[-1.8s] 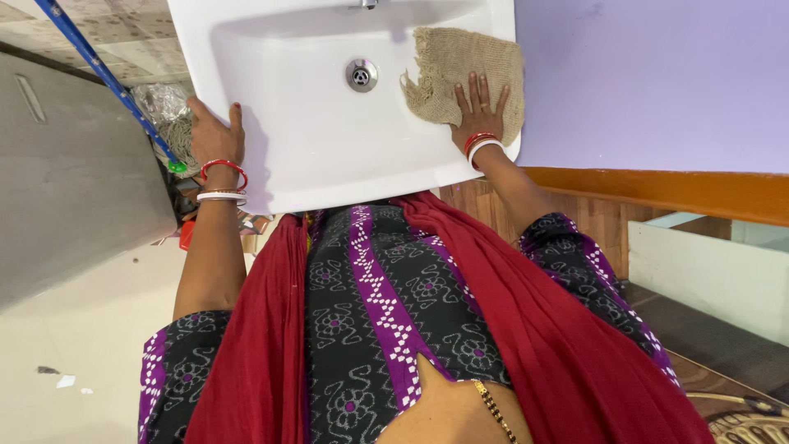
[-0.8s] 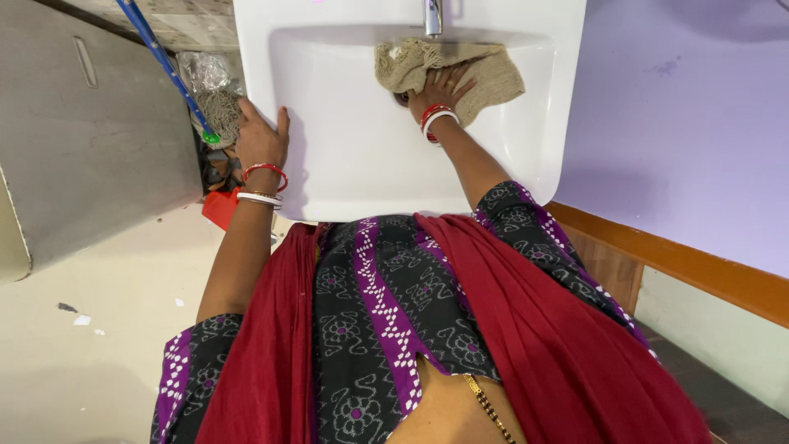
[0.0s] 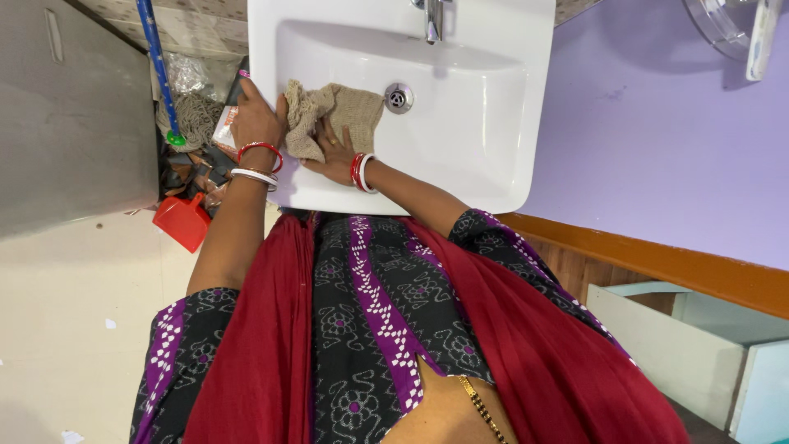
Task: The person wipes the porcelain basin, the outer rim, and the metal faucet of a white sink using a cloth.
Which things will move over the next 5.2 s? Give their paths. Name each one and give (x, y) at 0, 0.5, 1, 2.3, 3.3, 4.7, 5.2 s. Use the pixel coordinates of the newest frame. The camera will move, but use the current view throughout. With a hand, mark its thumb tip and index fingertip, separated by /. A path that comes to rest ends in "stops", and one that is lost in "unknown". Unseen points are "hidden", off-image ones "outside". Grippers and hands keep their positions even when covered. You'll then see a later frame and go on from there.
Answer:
beige woven cloth: (330, 118) (346, 165) (460, 154) (400, 115) (333, 153) (414, 112) (419, 111)
left hand: (283, 96)/(246, 85) (287, 98)/(249, 86) (290, 99)/(253, 85) (284, 96)/(247, 86) (285, 100)/(248, 87) (281, 91)/(237, 75) (300, 94)/(261, 81)
right hand: (305, 162)/(316, 128) (353, 194)/(350, 174) (447, 181)/(454, 160) (367, 147)/(380, 119) (315, 193)/(320, 161) (396, 151)/(395, 121) (395, 145)/(396, 105)

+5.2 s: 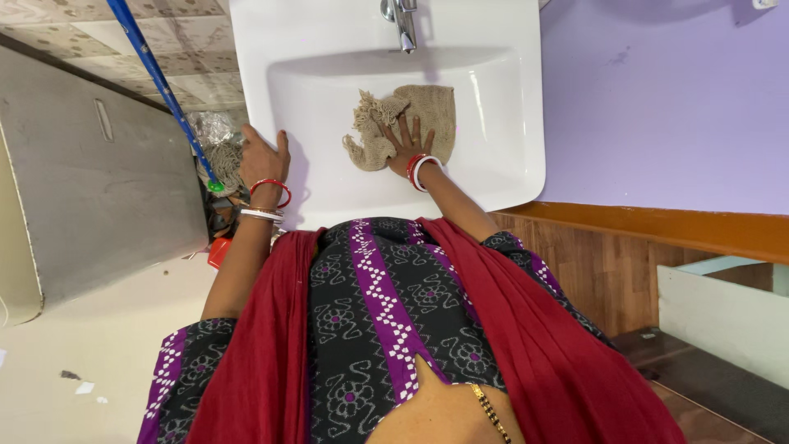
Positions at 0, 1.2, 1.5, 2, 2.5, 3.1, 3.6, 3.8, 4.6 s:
beige woven cloth: (404, 126) (409, 106) (500, 72) (518, 27) outside (447, 8) (504, 70) (508, 99) (493, 167)
left hand: (283, 134)/(246, 130) (275, 122)/(253, 128) (275, 120)/(250, 121) (278, 117)/(254, 122) (280, 119)/(255, 124) (280, 123)/(255, 127) (279, 128)/(256, 133) (280, 128)/(257, 132) (285, 141)/(258, 132)
right hand: (387, 163)/(381, 124) (410, 136)/(410, 106) (487, 102)/(502, 67) (508, 35)/outside (433, 4)/outside (437, 52)/outside (502, 111)/(533, 66) (504, 140)/(537, 98) (482, 202)/(495, 192)

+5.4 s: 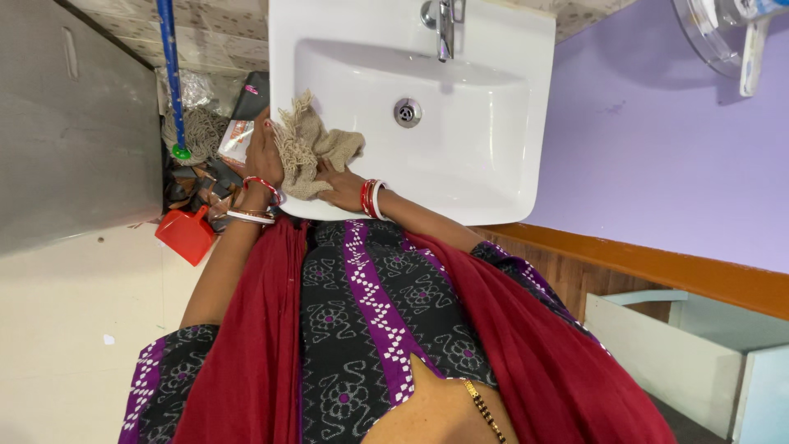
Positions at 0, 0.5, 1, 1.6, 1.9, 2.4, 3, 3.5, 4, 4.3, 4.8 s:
beige woven cloth: (312, 148) (280, 69) outside outside outside (295, 6) (302, 137) (333, 199) (484, 193) (485, 155) (445, 122)
left hand: (266, 126)/(268, 109) (265, 124)/(259, 107) (253, 109)/(254, 100) (254, 110)/(252, 97) (252, 108)/(249, 96) (255, 108)/(255, 105) (197, 141)/(212, 132) (248, 113)/(254, 112) (278, 123)/(249, 105) (281, 122)/(249, 108) (277, 116)/(246, 101)
right hand: (322, 197)/(316, 173) (308, 107)/(285, 46) (362, 32)/outside outside (275, 15)/outside (276, 53)/(250, 26) (292, 190)/(256, 147) (369, 244)/(334, 212) (484, 236)/(475, 202) (473, 190)/(478, 156) (417, 141)/(431, 102)

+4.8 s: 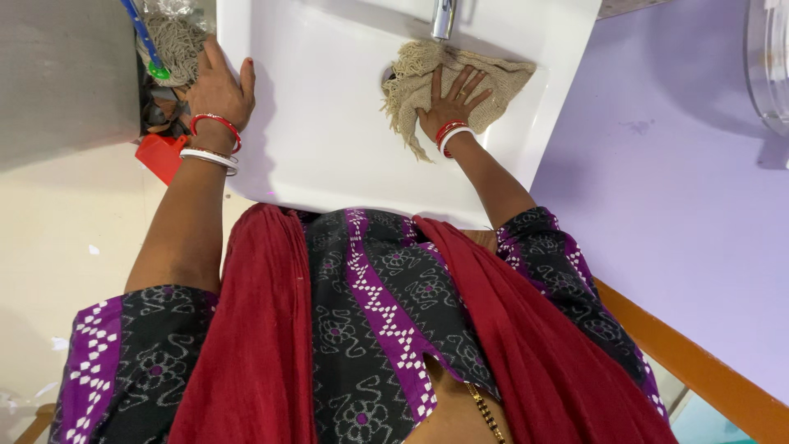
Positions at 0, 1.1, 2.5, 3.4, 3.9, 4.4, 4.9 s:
beige woven cloth: (451, 90) (306, 56) (360, 127) (459, 112) (444, 157) (358, 153) (498, 189)
left hand: (248, 63)/(210, 39) (238, 67)/(199, 56) (237, 69)/(236, 71) (274, 74)/(225, 26) (280, 73)/(230, 27) (281, 73)/(232, 23) (282, 74)/(235, 23)
right hand: (415, 109)/(438, 64) (310, 88)/(295, 34) (334, 172)/(350, 139) (443, 145)/(467, 117) (409, 187)/(431, 167) (355, 185)/(362, 167) (482, 208)/(498, 201)

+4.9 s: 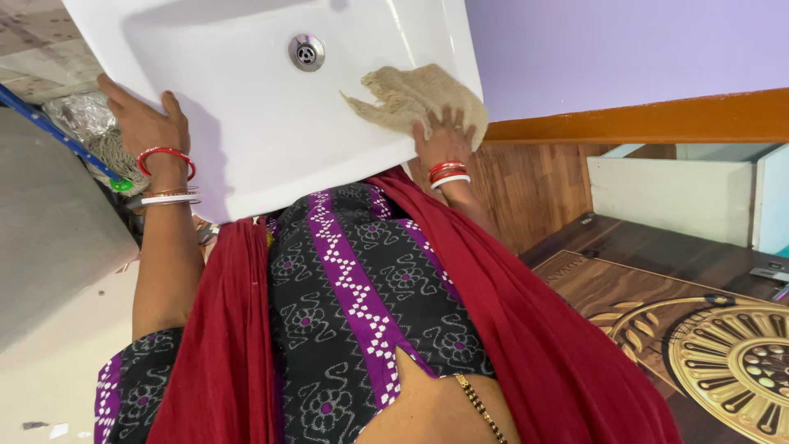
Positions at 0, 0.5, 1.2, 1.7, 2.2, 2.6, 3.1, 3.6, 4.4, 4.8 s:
beige woven cloth: (420, 101) (438, 51) outside outside outside outside outside outside outside (176, 98)
left hand: (166, 102)/(93, 77) (164, 98)/(88, 78) (146, 69)/(63, 45) (145, 64)/(66, 44) (148, 66)/(73, 51) (148, 65)/(71, 47) (130, 54)/(64, 46) (117, 50)/(63, 49) (107, 78)/(100, 68) (54, 103)/(83, 86)
right hand: (414, 126)/(429, 113) (444, 72)/(482, 43) outside outside outside outside outside outside (110, 71)/(80, 36) (192, 168)/(165, 144)

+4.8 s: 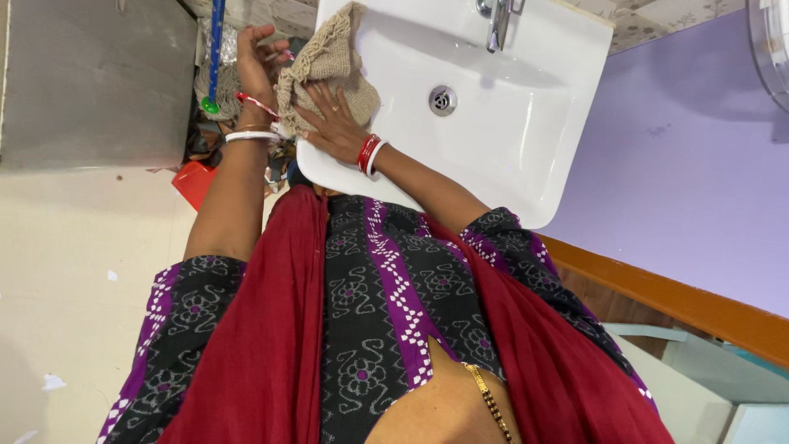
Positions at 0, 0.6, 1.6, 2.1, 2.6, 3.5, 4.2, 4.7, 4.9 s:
beige woven cloth: (328, 76) (355, 165) (466, 165) (369, 126) (365, 91) (496, 106) (518, 172) (479, 187) (450, 180)
left hand: (244, 33)/(269, 32) (306, 71)/(285, 54) (307, 72)/(286, 50) (301, 74)/(286, 57) (304, 71)/(286, 55) (302, 76)/(285, 58) (312, 73)/(292, 58) (312, 73)/(296, 58) (311, 73)/(293, 51)
right hand: (304, 132)/(296, 103) (373, 214)/(357, 209) (456, 201)/(452, 189) (349, 174)/(342, 153) (339, 127)/(343, 117) (463, 115)/(477, 92) (479, 172)/(511, 163) (441, 188)/(458, 206) (409, 184)/(427, 203)

